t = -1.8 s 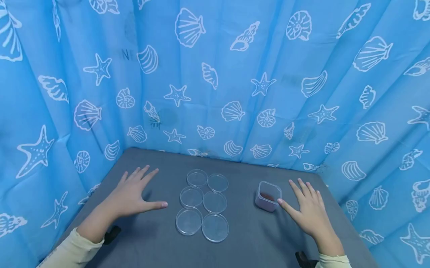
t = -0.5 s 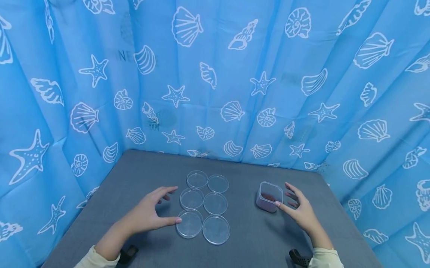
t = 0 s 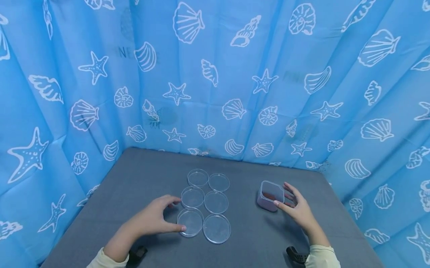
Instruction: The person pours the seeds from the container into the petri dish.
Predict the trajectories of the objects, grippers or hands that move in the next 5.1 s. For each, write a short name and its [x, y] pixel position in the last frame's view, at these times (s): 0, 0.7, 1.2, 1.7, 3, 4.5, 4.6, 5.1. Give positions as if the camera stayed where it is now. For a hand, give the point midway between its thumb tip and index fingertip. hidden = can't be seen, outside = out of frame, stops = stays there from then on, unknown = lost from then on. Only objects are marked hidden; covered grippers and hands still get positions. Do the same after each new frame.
clear square seed container: [271, 197] [271, 197] [270, 196] [271, 194] [251, 173] [233, 177] stops
clear petri dish: [189, 222] [189, 222] [190, 222] [191, 218] [218, 198] stops
left hand: [187, 213] [192, 221] [193, 221] [194, 217] [221, 198] stops
right hand: [284, 191] [282, 193] [281, 193] [281, 191] [259, 173] [241, 177] stops

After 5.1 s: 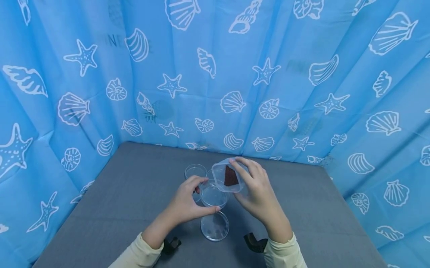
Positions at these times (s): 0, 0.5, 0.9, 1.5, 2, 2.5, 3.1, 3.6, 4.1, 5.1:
clear square seed container: [228, 176] [227, 175] [225, 175] [223, 175] [222, 176] [222, 175] [224, 175] [225, 174] [236, 171] [250, 178]
right hand: [237, 177] [234, 176] [233, 176] [229, 178] stops

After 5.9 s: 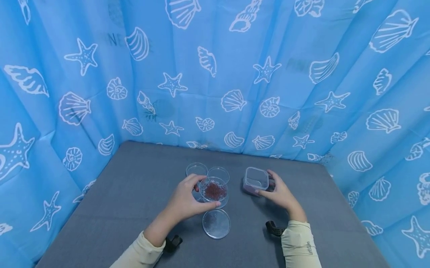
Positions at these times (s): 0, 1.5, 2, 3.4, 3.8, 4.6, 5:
clear petri dish: [213, 191] [198, 189] [198, 191] stops
left hand: [218, 190] [203, 189] [202, 190] [204, 193] stops
right hand: [267, 179] [242, 211] [229, 220] [222, 226] [223, 223] [224, 218] [225, 217]

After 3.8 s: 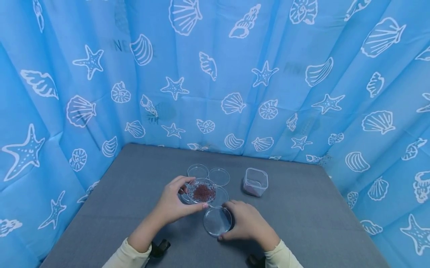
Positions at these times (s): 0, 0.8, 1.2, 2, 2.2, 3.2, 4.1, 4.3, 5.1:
clear petri dish: [201, 191] [201, 192] [202, 191] [201, 192] [201, 191] [202, 191] [204, 196] [205, 198] [210, 202]
clear petri dish lid: [218, 221] [219, 219] [221, 220] [224, 220] [225, 220] [225, 219] [228, 203] [226, 202] [214, 200]
left hand: [206, 191] [205, 192] [206, 191] [206, 191] [206, 191] [206, 191] [208, 195] [210, 197] [212, 201]
right hand: [224, 222] [225, 217] [226, 215] [228, 216] [227, 216] [225, 216] [233, 205] [232, 205] [224, 206]

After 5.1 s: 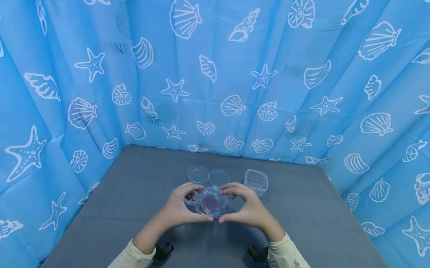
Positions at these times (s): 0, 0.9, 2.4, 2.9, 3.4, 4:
clear petri dish: [210, 203] [211, 204] [211, 204] [210, 204] [212, 206] [211, 216]
clear petri dish lid: [214, 201] [212, 202] [211, 203] [210, 203] [212, 205] [211, 214]
left hand: [212, 202] [213, 204] [211, 205] [212, 204] [213, 205] [212, 215]
right hand: [223, 207] [220, 207] [219, 207] [220, 206] [221, 208] [219, 217]

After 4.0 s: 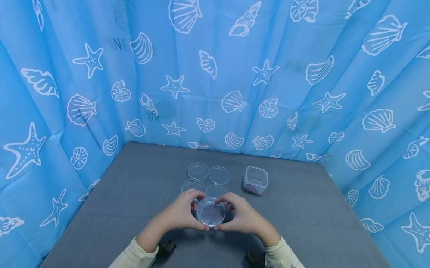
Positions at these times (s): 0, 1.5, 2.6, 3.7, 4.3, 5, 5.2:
clear petri dish: [211, 213] [207, 231] stops
clear petri dish lid: [211, 211] [207, 229] stops
left hand: [213, 212] [207, 228] [200, 194] [195, 189] stops
right hand: [219, 214] [220, 230] [236, 214] [266, 177] stops

